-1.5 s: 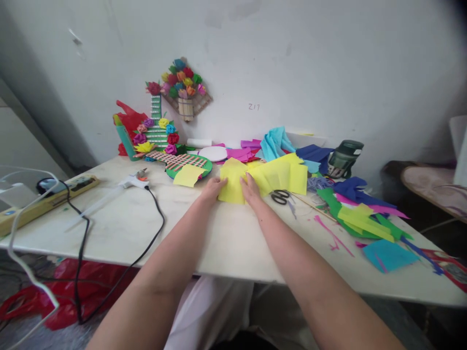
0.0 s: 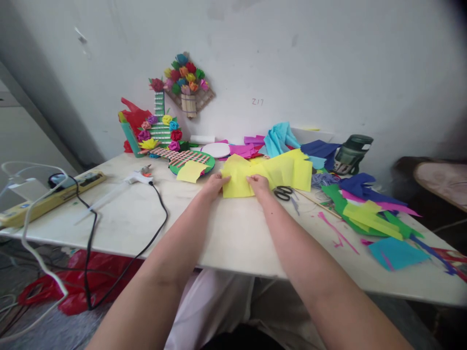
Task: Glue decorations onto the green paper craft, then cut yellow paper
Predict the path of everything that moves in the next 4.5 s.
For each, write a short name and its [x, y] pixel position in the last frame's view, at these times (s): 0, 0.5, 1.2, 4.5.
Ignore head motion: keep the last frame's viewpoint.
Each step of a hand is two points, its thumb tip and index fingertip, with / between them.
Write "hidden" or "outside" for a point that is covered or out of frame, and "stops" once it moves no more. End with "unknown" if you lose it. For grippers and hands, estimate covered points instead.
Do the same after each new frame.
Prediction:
right hand: [247, 178]/[250, 183] [247, 176]/[250, 182] [246, 175]/[249, 184] [218, 194]/[226, 181]

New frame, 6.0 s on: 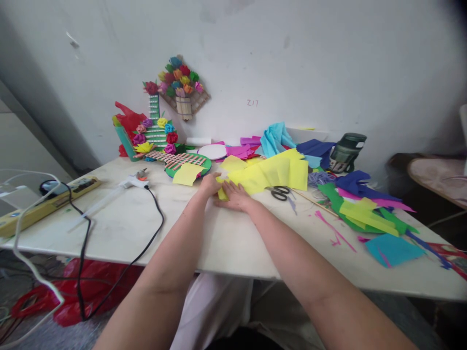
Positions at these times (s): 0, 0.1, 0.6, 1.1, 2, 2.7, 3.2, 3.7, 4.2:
left hand: [220, 186]/[221, 175] [219, 187]/[221, 176] [221, 188]/[222, 183] [221, 186]/[222, 187] [225, 190]/[223, 187] [224, 191]/[222, 191] [223, 191]/[219, 192] [225, 196]/[223, 193] [225, 194]/[221, 193]

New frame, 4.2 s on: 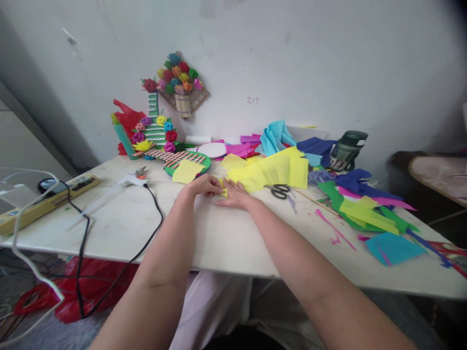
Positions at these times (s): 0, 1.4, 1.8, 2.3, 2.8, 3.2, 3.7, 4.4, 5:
left hand: [225, 193]/[220, 192] [225, 189]/[226, 176] [225, 190]/[226, 181] [228, 190]/[225, 181] [220, 188]/[225, 180] [221, 188]/[224, 185] [222, 188]/[225, 185] [223, 187]/[224, 186] [225, 185]/[228, 183]
right hand: [213, 204]/[223, 178] [226, 178]/[232, 166] [238, 173]/[239, 166] [232, 191]/[226, 188] stops

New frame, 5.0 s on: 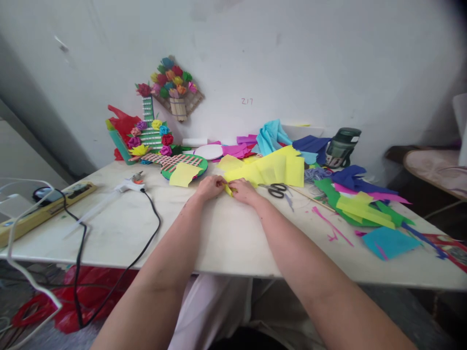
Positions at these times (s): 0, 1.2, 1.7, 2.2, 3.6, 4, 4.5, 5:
left hand: [222, 186]/[225, 184] [226, 187]/[219, 182] [229, 180]/[225, 186] [229, 173]/[231, 172] [225, 173]/[226, 168] stops
right hand: [233, 191]/[227, 188] [228, 192]/[230, 191] [232, 187]/[230, 186] [231, 182]/[229, 183] [239, 178]/[235, 170] [234, 178]/[229, 171] [230, 184]/[221, 177] [228, 188]/[221, 177]

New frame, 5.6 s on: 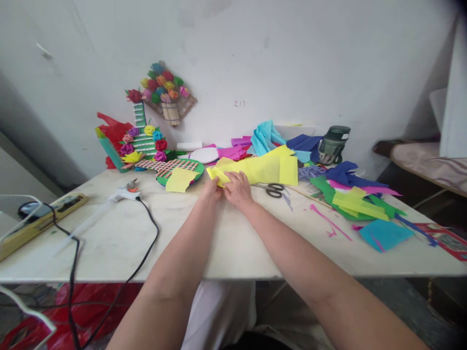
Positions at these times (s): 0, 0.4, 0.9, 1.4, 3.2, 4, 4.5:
black-handled scissors: [271, 190] [271, 190] [271, 190] [271, 190] hidden [277, 189] [279, 182]
left hand: [219, 177]/[220, 171] [222, 174]/[225, 168] [228, 176]/[227, 168] [225, 177]/[223, 170] [225, 180]/[224, 174] [224, 181]/[223, 175] [221, 179]/[219, 172]
right hand: [224, 188]/[221, 188] [230, 182]/[229, 184] [231, 181]/[230, 186] [244, 172]/[242, 181] unknown

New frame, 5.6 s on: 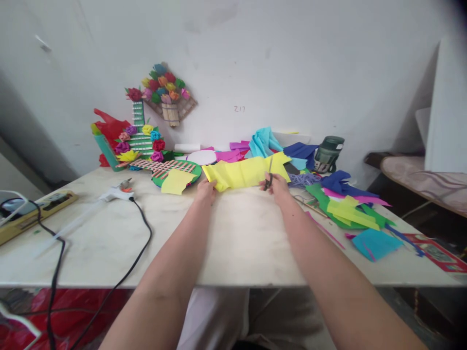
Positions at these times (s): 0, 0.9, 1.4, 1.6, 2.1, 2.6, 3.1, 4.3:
black-handled scissors: [269, 178] [255, 196] [247, 195] [247, 195] [246, 193] [243, 193] stops
right hand: [265, 173]/[266, 176] [250, 196]/[251, 203] [244, 196]/[244, 202] [244, 197]/[244, 201] [241, 194]/[243, 199] [237, 194]/[242, 199] stops

